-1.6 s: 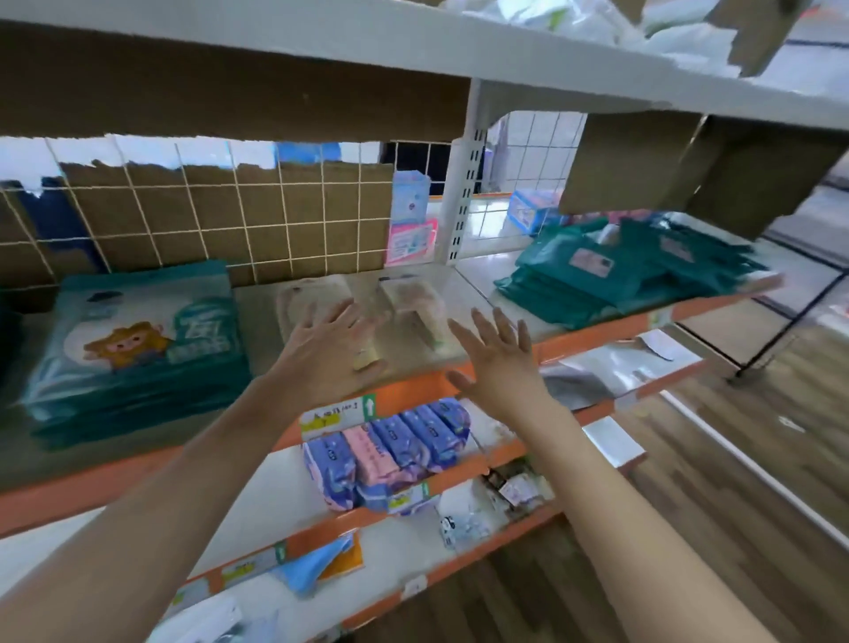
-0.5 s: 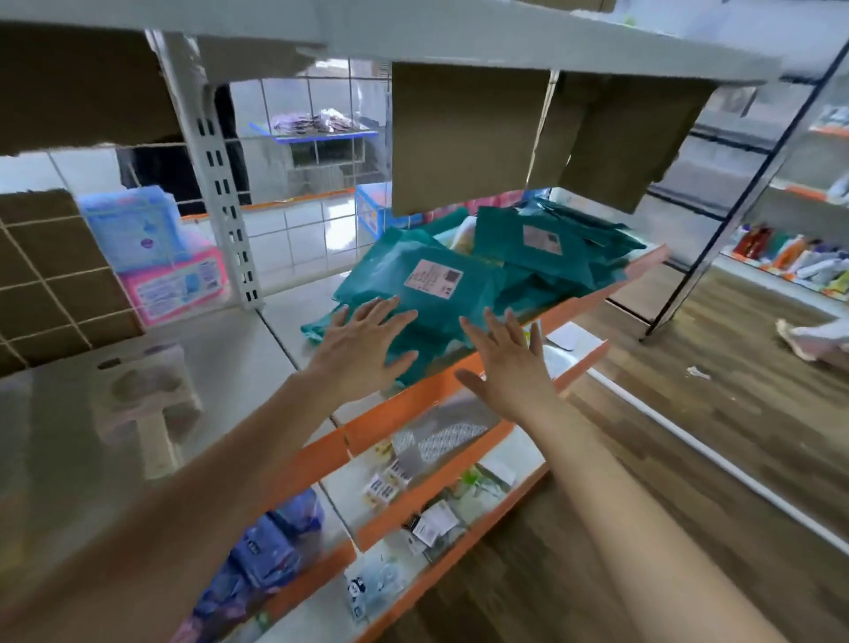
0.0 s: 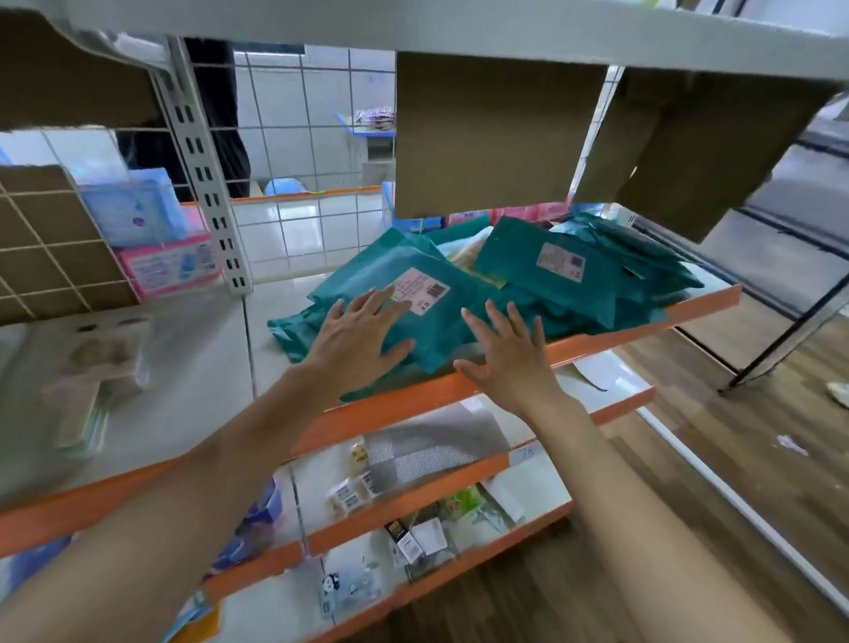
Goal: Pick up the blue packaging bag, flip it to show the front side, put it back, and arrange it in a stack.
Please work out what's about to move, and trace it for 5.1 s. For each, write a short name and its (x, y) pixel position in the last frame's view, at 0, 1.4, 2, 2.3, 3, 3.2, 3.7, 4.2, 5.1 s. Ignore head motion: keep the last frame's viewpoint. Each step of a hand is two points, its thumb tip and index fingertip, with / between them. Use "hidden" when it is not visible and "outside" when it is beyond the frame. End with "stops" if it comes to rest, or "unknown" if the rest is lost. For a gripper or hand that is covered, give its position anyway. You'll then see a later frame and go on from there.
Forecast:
teal packaging bag with orange ring cartoon: (405, 297) (405, 297) (417, 305) (417, 311) (437, 289) (452, 280) (487, 276) (513, 308) (111, 519)
teal packaging bag with orange ring cartoon: (550, 270) (550, 270) (553, 275) (551, 272) (564, 257) (575, 256) (607, 247) (637, 252) (378, 356)
left hand: (413, 338)/(409, 294) (436, 254)/(415, 230) (401, 273)/(354, 269) (389, 285)/(355, 269) (398, 261)/(389, 241) (416, 253)/(412, 241) (451, 249)/(449, 235) (454, 277)/(445, 257) (71, 444)/(69, 383)
right hand: (454, 352)/(465, 300) (510, 245)/(509, 209) (510, 256)/(513, 216) (508, 255)/(511, 212) (532, 224)/(523, 213) (539, 218)/(528, 206) (566, 213)/(543, 200) (569, 228)/(547, 199) (320, 299)/(281, 270)

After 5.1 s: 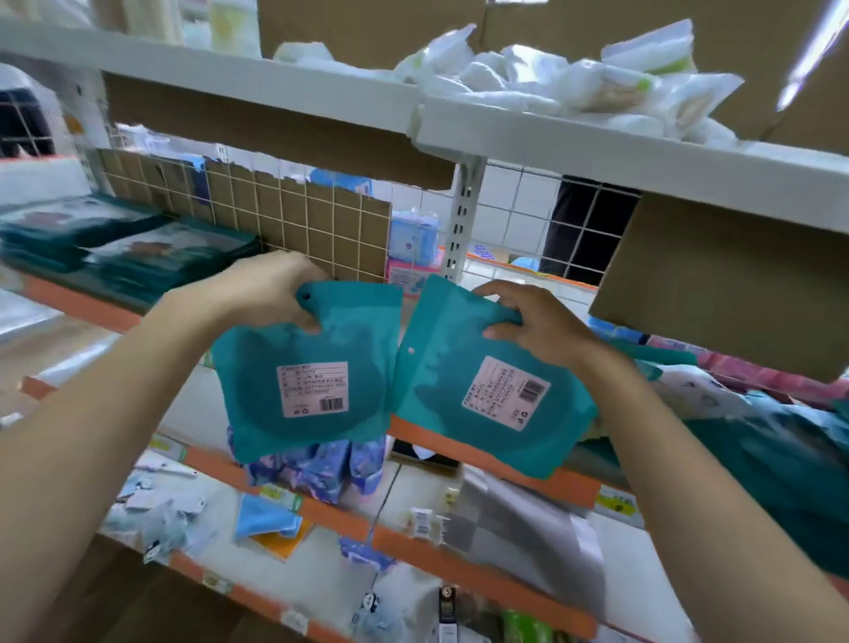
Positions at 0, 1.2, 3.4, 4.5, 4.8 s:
teal packaging bag with orange ring cartoon: (312, 371) (78, 267) (53, 211) stops
teal packaging bag with orange ring cartoon: (491, 378) (238, 269) (102, 228) (77, 184) (82, 174)
left hand: (319, 332)/(335, 304) (93, 239)/(109, 225) (83, 188)/(90, 173) (62, 162)/(68, 155) (88, 152)/(92, 150)
right hand: (482, 331)/(467, 298) (223, 236)/(208, 217) (127, 191)/(113, 167) (106, 164)/(123, 152) (46, 171)/(73, 157)

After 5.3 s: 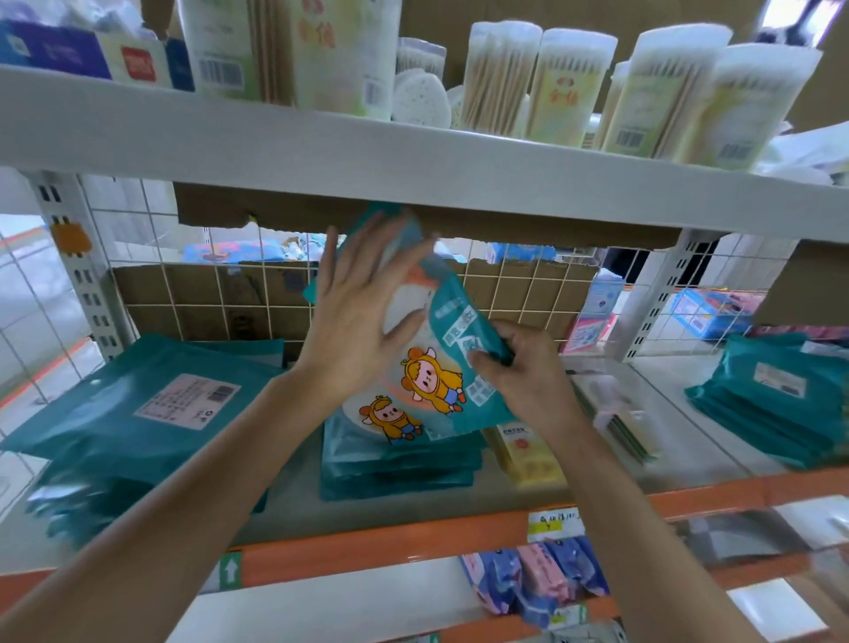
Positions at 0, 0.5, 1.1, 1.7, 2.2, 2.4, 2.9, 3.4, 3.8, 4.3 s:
teal packaging bag with orange ring cartoon: (153, 411) (153, 411) (153, 411) (153, 411) (153, 411) (153, 411) (153, 411) (153, 411) (157, 366) (160, 362)
teal packaging bag with orange ring cartoon: (422, 338) (402, 361) (395, 383) (398, 391) (397, 392) (397, 391) (391, 396) stops
left hand: (427, 302)/(428, 238) (340, 351)/(339, 330) (346, 365)/(334, 346) (345, 379)/(348, 351) (342, 388)/(335, 353) (350, 388)/(358, 346) (221, 412)/(201, 363) (136, 428)/(127, 364) (32, 430)/(24, 338) (66, 407)/(53, 386)
right hand: (467, 348)/(462, 344) (453, 372)/(449, 358) (455, 405)/(462, 376) (466, 420)/(467, 394) (461, 416)/(465, 392) (455, 409)/(457, 381) (308, 463)/(303, 394) (205, 481)/(200, 454) (224, 347)/(224, 360) (281, 302)/(264, 318)

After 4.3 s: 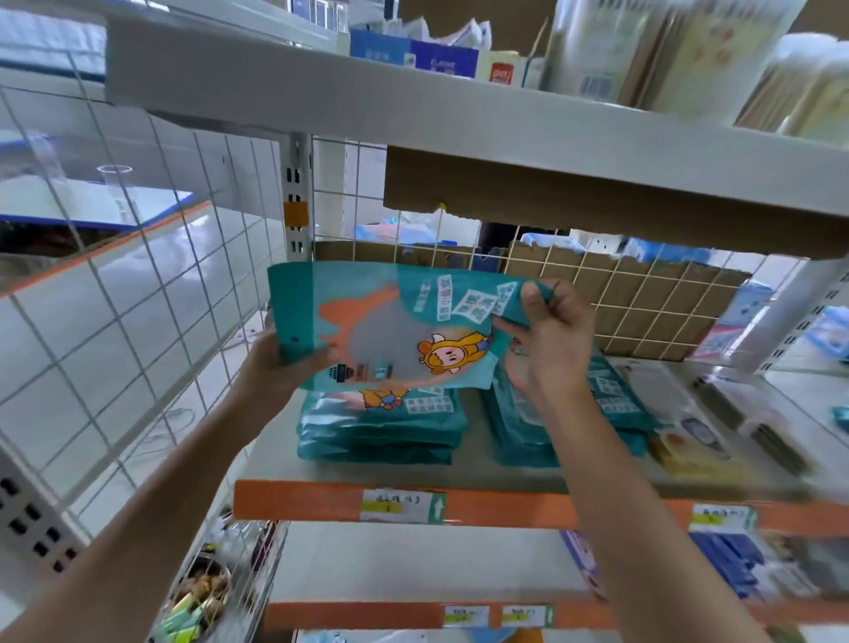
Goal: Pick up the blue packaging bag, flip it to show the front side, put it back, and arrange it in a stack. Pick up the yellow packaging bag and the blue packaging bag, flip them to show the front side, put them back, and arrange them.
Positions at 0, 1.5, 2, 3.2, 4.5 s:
teal packaging bag with orange ring cartoon: (398, 326) (419, 366) (388, 368) (385, 370) (417, 382)
left hand: (337, 355)/(335, 337) (356, 351)/(357, 340) (350, 344)/(340, 331) (351, 352)/(329, 321) (575, 415)/(571, 366)
right hand: (525, 283)/(521, 296) (461, 381)/(456, 373) (427, 399)/(432, 374) (421, 396)/(456, 361) (640, 453)/(653, 398)

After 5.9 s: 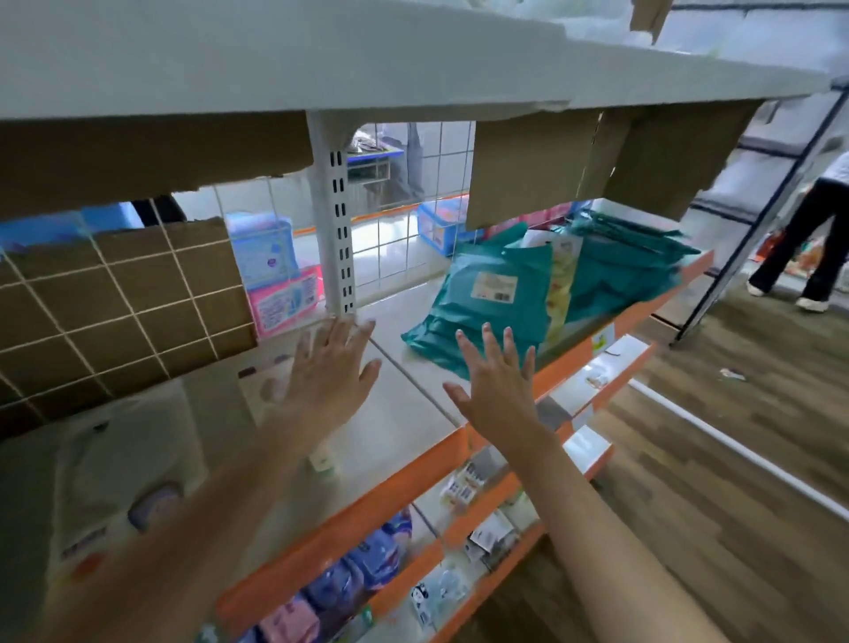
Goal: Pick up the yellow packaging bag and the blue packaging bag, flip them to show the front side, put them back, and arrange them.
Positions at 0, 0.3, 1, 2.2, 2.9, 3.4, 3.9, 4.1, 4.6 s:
teal packaging bag with yellow ring cartoon: (491, 297) (491, 297) (491, 297) (503, 303) (527, 296) (536, 289) (546, 284) (539, 305) (490, 353)
yellow and white packaging bag: (560, 281) (560, 281) (560, 281) (527, 282) (533, 273) (556, 257) (598, 257) (589, 272) (553, 291)
left hand: (378, 354)/(372, 312) (446, 327)/(433, 291) (509, 289)/(490, 259) (494, 296)/(466, 286) (507, 289)/(483, 267) (503, 265)/(497, 248) (516, 260)/(512, 238) (504, 273)/(502, 251) (453, 309)/(435, 272)
right hand: (444, 374)/(460, 321) (497, 342)/(505, 295) (553, 291)/(553, 252) (551, 257)/(549, 242) (555, 256)/(549, 229) (583, 245)/(570, 231) (612, 230)/(614, 221) (601, 241)/(605, 229) (558, 251)/(552, 242)

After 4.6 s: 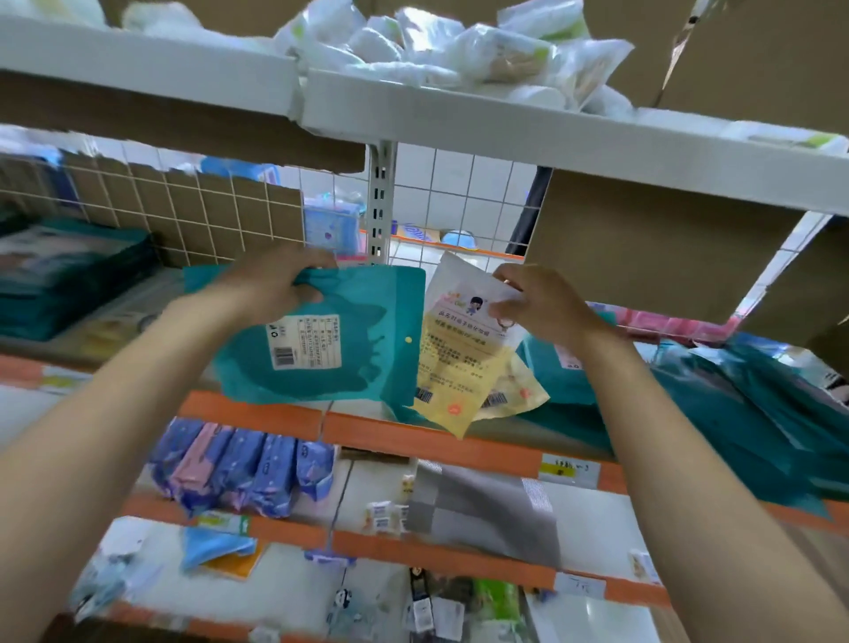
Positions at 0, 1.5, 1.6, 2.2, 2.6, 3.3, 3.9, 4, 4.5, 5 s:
teal packaging bag with yellow ring cartoon: (316, 335) (17, 276) (7, 260) outside outside outside outside outside outside outside
yellow and white packaging bag: (462, 345) (201, 315) (194, 305) (151, 288) (157, 329) outside stops
left hand: (319, 289)/(332, 258) (20, 226)/(29, 223) (13, 212)/(20, 209) (4, 185)/(14, 177) outside/(7, 179) outside outside outside outside outside
right hand: (485, 307)/(488, 297) (245, 266)/(247, 262) (235, 257)/(238, 253) (188, 241)/(194, 243) (187, 285)/(203, 285) outside (41, 227)/(50, 220) (54, 230)/(75, 228) outside (8, 229)/(10, 208)

